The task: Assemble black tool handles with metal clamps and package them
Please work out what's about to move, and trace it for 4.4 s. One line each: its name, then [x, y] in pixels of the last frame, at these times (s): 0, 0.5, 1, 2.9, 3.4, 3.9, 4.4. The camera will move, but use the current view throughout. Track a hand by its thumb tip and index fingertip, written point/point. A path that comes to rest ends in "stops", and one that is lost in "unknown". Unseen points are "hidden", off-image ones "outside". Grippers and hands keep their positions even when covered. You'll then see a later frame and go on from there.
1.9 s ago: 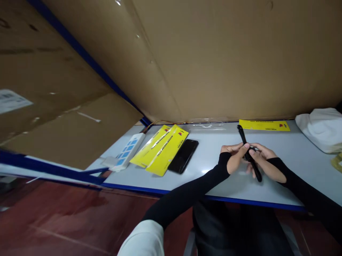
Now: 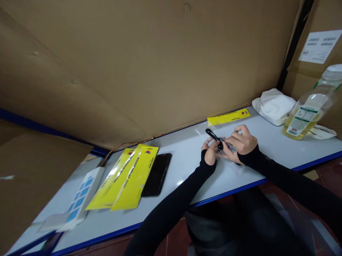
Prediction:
black spokeshave tool: [220, 145] [221, 158] [220, 160] [213, 174] hidden hidden hidden
clear plastic blister shell: [222, 148] [220, 159] [219, 162] [206, 182] hidden hidden hidden
yellow backing card: [229, 117] [227, 118] [249, 91] [223, 144] [221, 130] [223, 123] [222, 126]
left hand: [221, 140]/[215, 138] [227, 148]/[222, 145] [227, 156]/[223, 146] [217, 145]/[223, 150] [185, 130]/[208, 129] [209, 136]/[213, 135] [209, 137]/[211, 138]
right hand: [225, 144]/[227, 147] [229, 109]/[247, 108] [260, 76]/[254, 79] [223, 126]/[227, 122] [230, 114]/[236, 111] [232, 115]/[244, 110] [231, 121]/[240, 114]

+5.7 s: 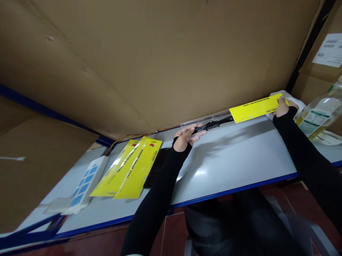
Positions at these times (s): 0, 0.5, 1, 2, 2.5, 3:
black spokeshave tool: [212, 125] [196, 118] [234, 132] [232, 137] [230, 144] [230, 145]
clear plastic blister shell: [208, 124] [194, 117] [241, 130] [171, 129] stops
yellow backing card: [258, 107] [246, 111] [234, 116] stops
yellow backing card: [139, 168] [139, 168] [139, 168] hidden hidden [192, 150]
left hand: [196, 126]/[197, 126] [183, 127]/[181, 123] [228, 153]/[231, 146] unknown

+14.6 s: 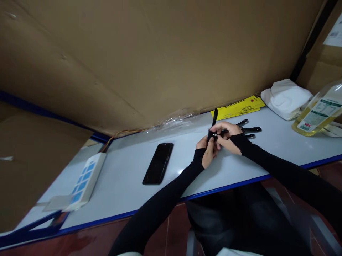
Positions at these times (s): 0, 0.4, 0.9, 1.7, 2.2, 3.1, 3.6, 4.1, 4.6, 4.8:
black spokeshave tool: [212, 135] [211, 133] [214, 135] [207, 131] [207, 133] [208, 133] [207, 130] [214, 131] stops
left hand: [217, 134]/[214, 140] [217, 134]/[213, 140] [219, 136]/[215, 142] [214, 133]/[210, 139] [213, 133]/[211, 139] [209, 134]/[209, 139] unknown
right hand: [216, 136]/[211, 130] [221, 137]/[214, 138] [218, 136]/[212, 131] [216, 140]/[210, 136] [218, 141]/[212, 137] [210, 141]/[207, 136] [205, 134]/[206, 129] unknown

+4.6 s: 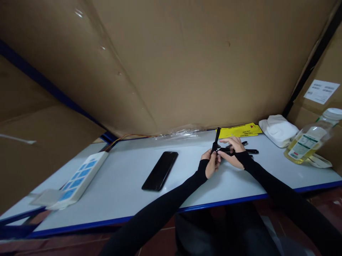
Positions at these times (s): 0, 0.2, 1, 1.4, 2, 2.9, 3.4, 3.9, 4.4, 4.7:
black spokeshave tool: [215, 147] [216, 148] [215, 147] [216, 148] [215, 147] [214, 147] [214, 148] [221, 151] [205, 141] [199, 150]
left hand: [221, 148]/[218, 153] [220, 149]/[217, 153] [219, 149]/[217, 153] [219, 149]/[219, 152] [220, 150]/[219, 154] [218, 150]/[218, 153] [219, 149]/[218, 153] [221, 159]/[217, 145] [206, 142]/[205, 147] [198, 151]/[196, 155]
right hand: [222, 150]/[219, 147] [220, 150]/[217, 145] [221, 151]/[217, 149] [223, 151]/[220, 156] [220, 152]/[216, 150] [221, 151]/[217, 151] [218, 154]/[218, 146] unknown

